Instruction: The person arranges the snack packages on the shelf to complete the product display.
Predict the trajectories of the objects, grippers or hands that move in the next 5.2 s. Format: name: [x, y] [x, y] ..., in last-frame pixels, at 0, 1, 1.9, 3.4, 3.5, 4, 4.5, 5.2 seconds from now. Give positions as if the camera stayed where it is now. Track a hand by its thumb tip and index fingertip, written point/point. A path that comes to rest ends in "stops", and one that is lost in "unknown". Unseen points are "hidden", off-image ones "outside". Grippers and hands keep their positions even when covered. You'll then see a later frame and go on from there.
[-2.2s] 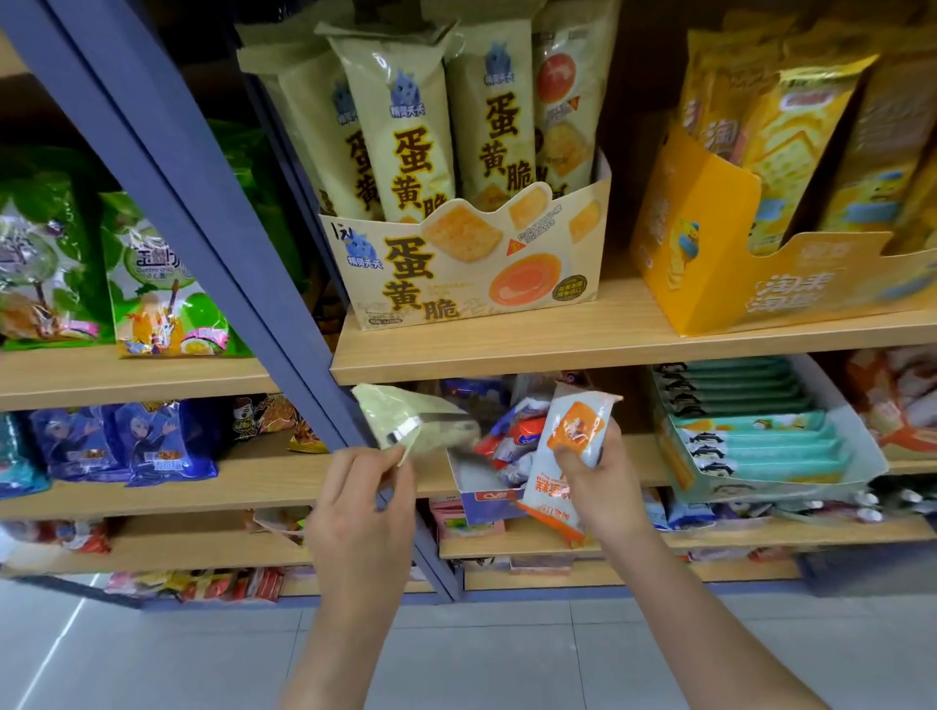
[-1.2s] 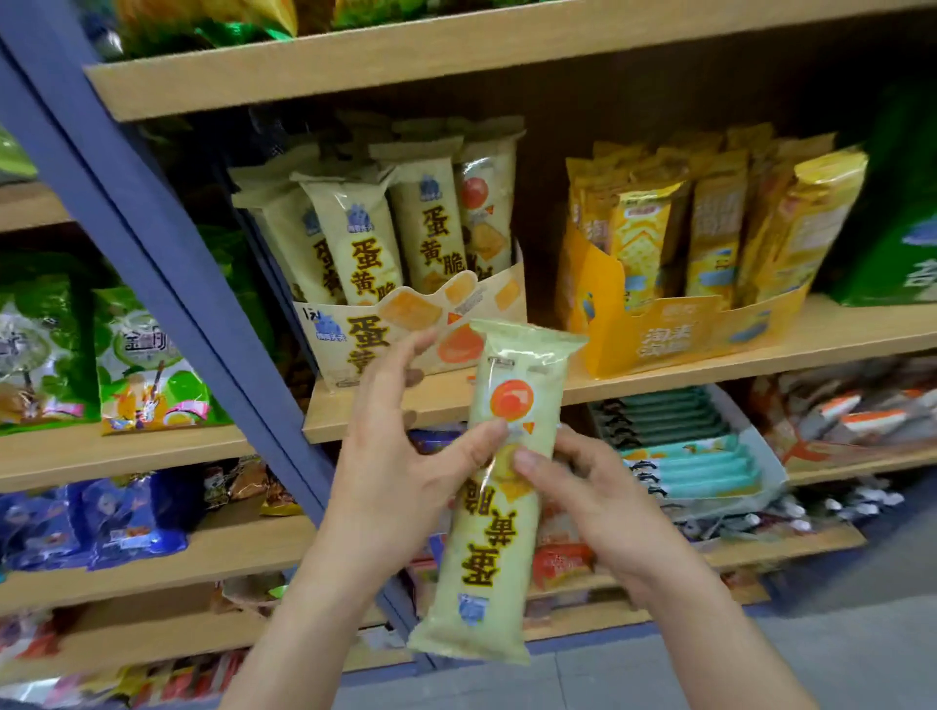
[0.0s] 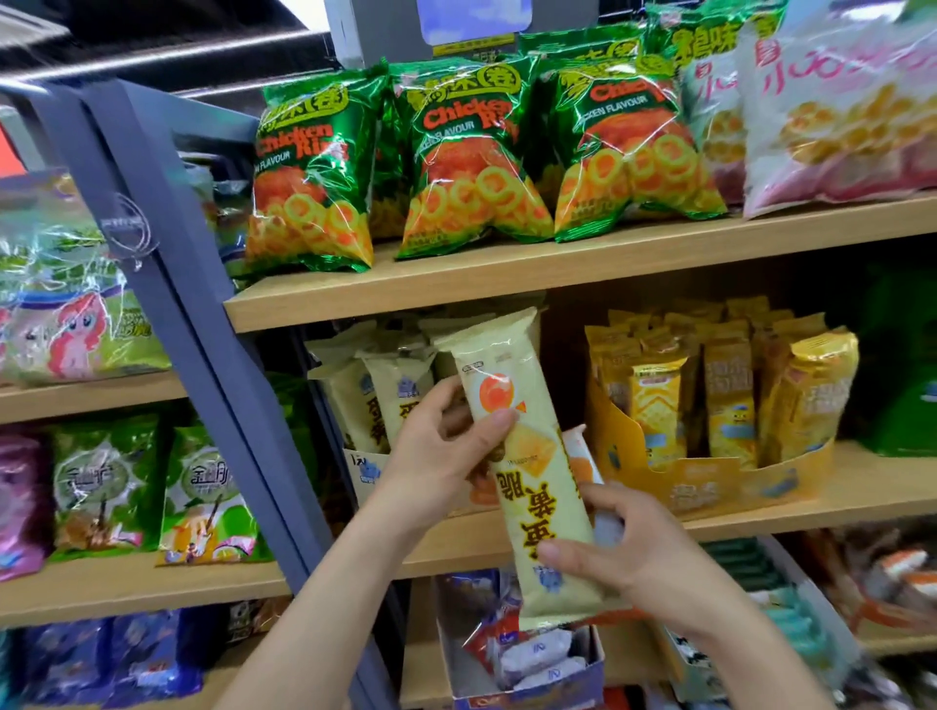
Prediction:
pale yellow egg-yolk cracker pack: [527, 468] [489, 332] [498, 366] [508, 430] [525, 437] [514, 378] stops
white and orange cake packet: [583, 468] [573, 374] [563, 330] [624, 381] [620, 396] [643, 476] [653, 541] outside
cream egg-yolk cracker display box: [375, 476] [375, 476] [447, 538] [471, 537] [488, 537] [466, 530] [452, 476] [538, 473]
left hand: [507, 410]/[500, 382] [555, 336]/[490, 225] [461, 379]/[463, 322] [503, 433]/[474, 362] [513, 450]/[498, 384] [525, 495]/[512, 421] [506, 444]/[488, 412] [902, 665]/[871, 625]
right hand: [532, 554]/[540, 506] [488, 452]/[489, 389] [476, 390]/[500, 339] [588, 400]/[564, 356] [577, 415]/[582, 331] [623, 454]/[634, 409] [649, 579]/[655, 479] outside

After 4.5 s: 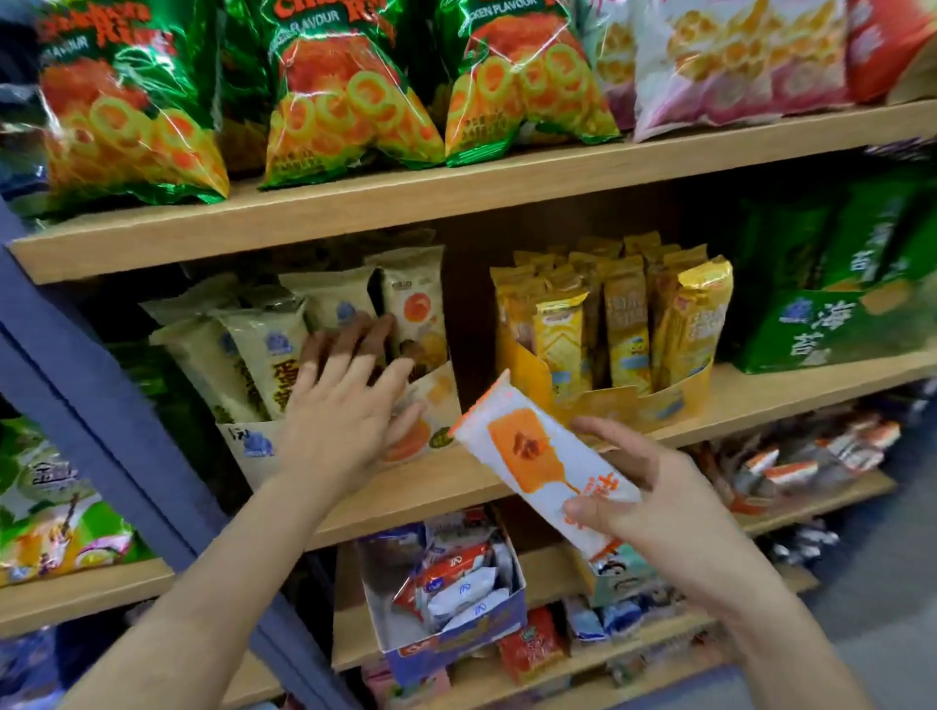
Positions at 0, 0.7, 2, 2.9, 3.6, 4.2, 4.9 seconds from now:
white and orange cake packet: [545, 468] [850, 503] [843, 442] [886, 451] [892, 501] stops
orange cake display box: [783, 466] [783, 466] [783, 466] [783, 466] [912, 457] [870, 466] [805, 483]
left hand: [415, 396]/[395, 366] [762, 545]/[740, 517] [784, 474]/[767, 444] [806, 471]/[794, 458] [911, 449]/[882, 449] [820, 441]/[793, 441] [823, 438]/[810, 453]
right hand: [557, 508]/[560, 413] [845, 456]/[819, 444] [828, 454]/[809, 436] [842, 476]/[875, 459] [850, 497]/[855, 510] [881, 453]/[873, 458] [875, 452]/[882, 448]

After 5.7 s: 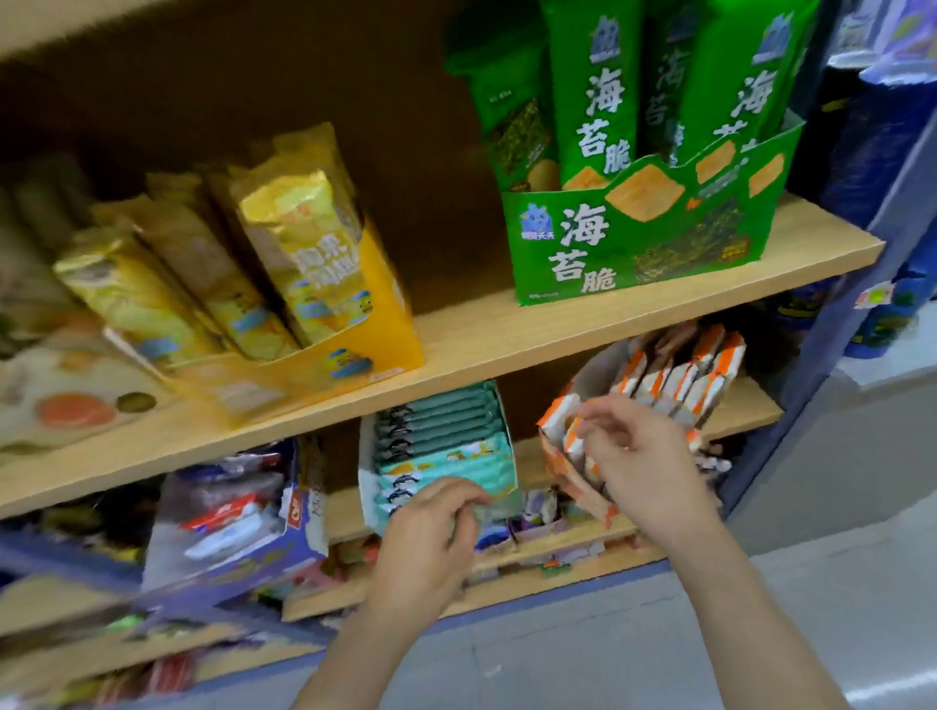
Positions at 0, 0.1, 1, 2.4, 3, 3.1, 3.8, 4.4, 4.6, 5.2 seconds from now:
blue wafer display box: [234, 520] [234, 520] [266, 523] [195, 539] stops
red and white wafer packet: [223, 512] [223, 512] [223, 512] [96, 532] [27, 597] [17, 588] [112, 552] [109, 571] [92, 583] [90, 585]
red and white wafer packet: hidden hidden hidden hidden [99, 544] [99, 544] [99, 544] [99, 544] [108, 542] [120, 539]
left hand: [463, 509]/[489, 501] [399, 530]/[424, 517] [174, 620]/[184, 620] [134, 536]/[113, 533] [79, 606]/[68, 575] [83, 596]/[59, 566] [131, 558]/[122, 509] [160, 574]/[171, 545] [143, 589]/[152, 522] [170, 561]/[200, 526]
right hand: [586, 424]/[572, 415] [517, 445]/[499, 438] [209, 551]/[215, 477] [189, 535]/[232, 491] [168, 537]/[202, 492] [165, 501]/[178, 512] [184, 544]/[189, 506] [182, 550]/[167, 534] [184, 567]/[173, 554] [233, 546]/[241, 541]

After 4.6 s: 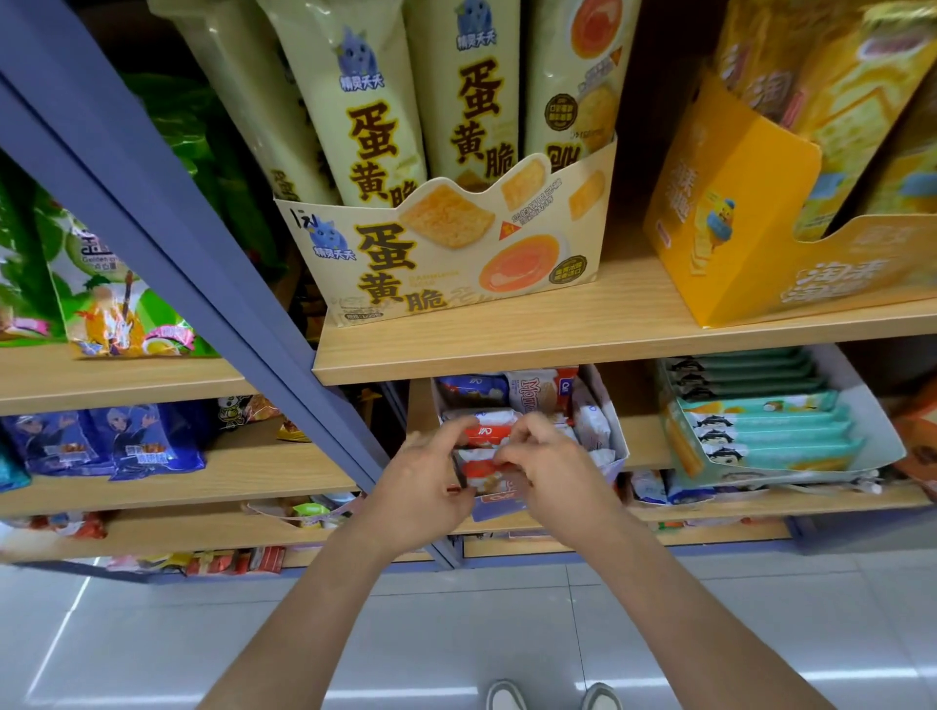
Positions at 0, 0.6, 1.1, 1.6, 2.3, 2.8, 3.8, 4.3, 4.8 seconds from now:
red and white wafer packet: [483, 471] [495, 477] [507, 483] stops
blue and white wafer packet: hidden [560, 448] [564, 456] [593, 429] [563, 436] hidden hidden [573, 473] [573, 473]
red and white wafer packet: [488, 429] [505, 428] [506, 428] [515, 440] [516, 434] [526, 413] [491, 454] [503, 461] hidden
left hand: [478, 485]/[481, 414] [532, 462]/[524, 429] [510, 452]/[519, 446] [520, 444]/[521, 428] [518, 431]/[527, 412] [503, 423]/[509, 394] [501, 458]/[498, 425] [471, 452]/[516, 426] [515, 451]/[517, 447]
right hand: [512, 469]/[492, 453] [568, 458]/[562, 453] [561, 463]/[570, 474] [611, 439]/[591, 397] [586, 446]/[584, 450] [525, 428]/[517, 392] [516, 447]/[504, 447] [583, 451]/[583, 421] [541, 403]/[559, 418]

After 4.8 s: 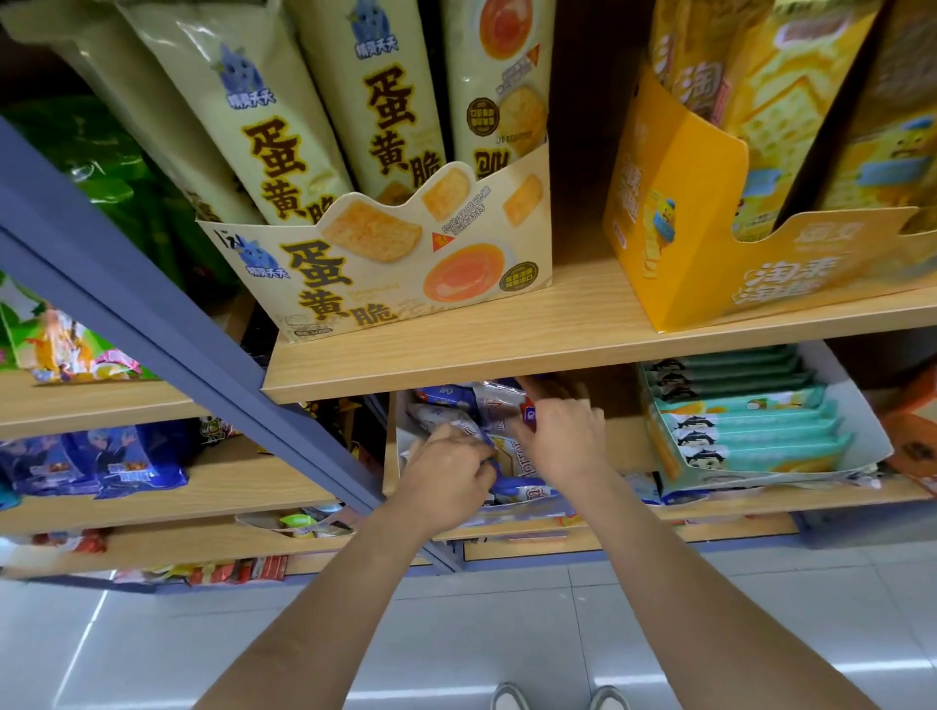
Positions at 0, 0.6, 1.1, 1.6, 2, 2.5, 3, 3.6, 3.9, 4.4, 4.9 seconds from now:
red and white wafer packet: [505, 405] [548, 426] [554, 426] [558, 427] [567, 429] [586, 421] [538, 423] [520, 432] [496, 441] [502, 446] [528, 451]
left hand: [487, 460]/[492, 455] [514, 446]/[507, 452] [489, 445]/[488, 444] [502, 441]/[491, 426] [505, 446]/[495, 438] [494, 463]/[515, 438] [500, 457]/[513, 464] [463, 427]/[481, 413] [437, 428]/[454, 411] [442, 426]/[459, 411] [467, 445]/[503, 419]
right hand: [512, 411]/[532, 424] [551, 439]/[564, 416] [559, 435]/[571, 411] [561, 437]/[581, 408] [575, 441]/[592, 412] [599, 424]/[617, 408] [548, 434]/[558, 413] [535, 442]/[536, 422] [515, 448]/[513, 428] [540, 465]/[514, 424] [548, 459]/[574, 454]

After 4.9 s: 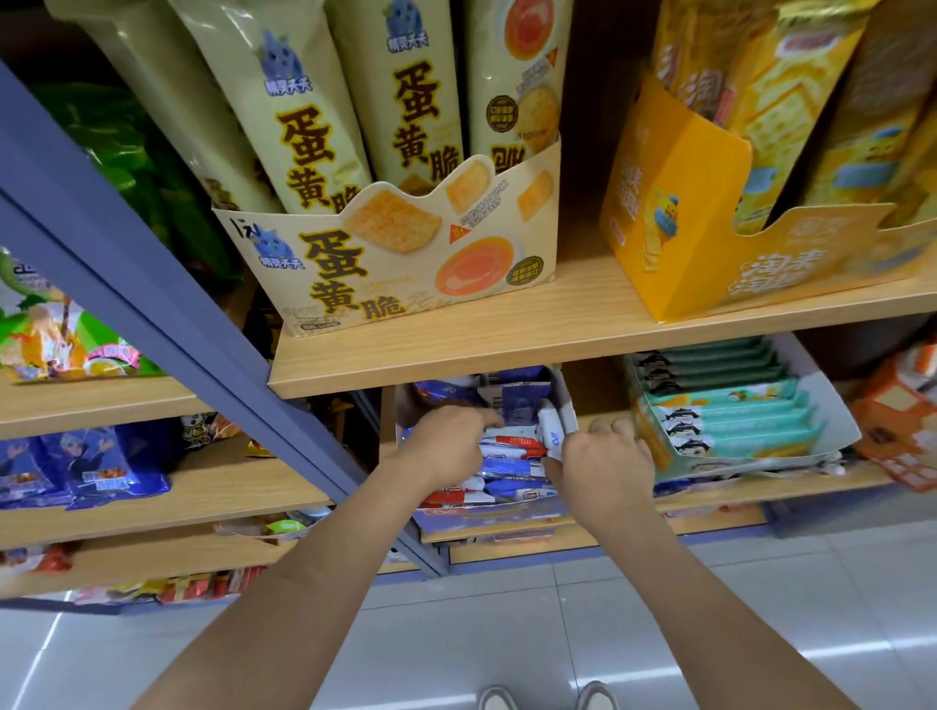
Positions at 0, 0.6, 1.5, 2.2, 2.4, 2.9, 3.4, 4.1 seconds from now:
blue wafer display box: [486, 447] [486, 447] [486, 447] [486, 447] [486, 447] [486, 447] [484, 471] [472, 423]
blue and white wafer packet: [550, 430] [558, 430] [555, 442] [517, 411] [516, 421] [525, 445] [528, 445] hidden
pale yellow egg-yolk cracker pack: hidden hidden hidden [482, 348] [482, 348] [482, 348] [495, 347] [583, 466]
left hand: [466, 440]/[500, 414] [480, 442]/[491, 441] [523, 444]/[515, 395] [507, 499]/[514, 463] [504, 500]/[502, 470] [508, 429]/[519, 409] [510, 443]/[508, 404] [496, 452]/[492, 410]
right hand: [547, 452]/[571, 446] [568, 418]/[568, 422] [594, 411]/[597, 420] [538, 405]/[528, 371] [525, 412]/[516, 388] [527, 421]/[531, 413] [536, 367]/[549, 330] [600, 498]/[626, 482]

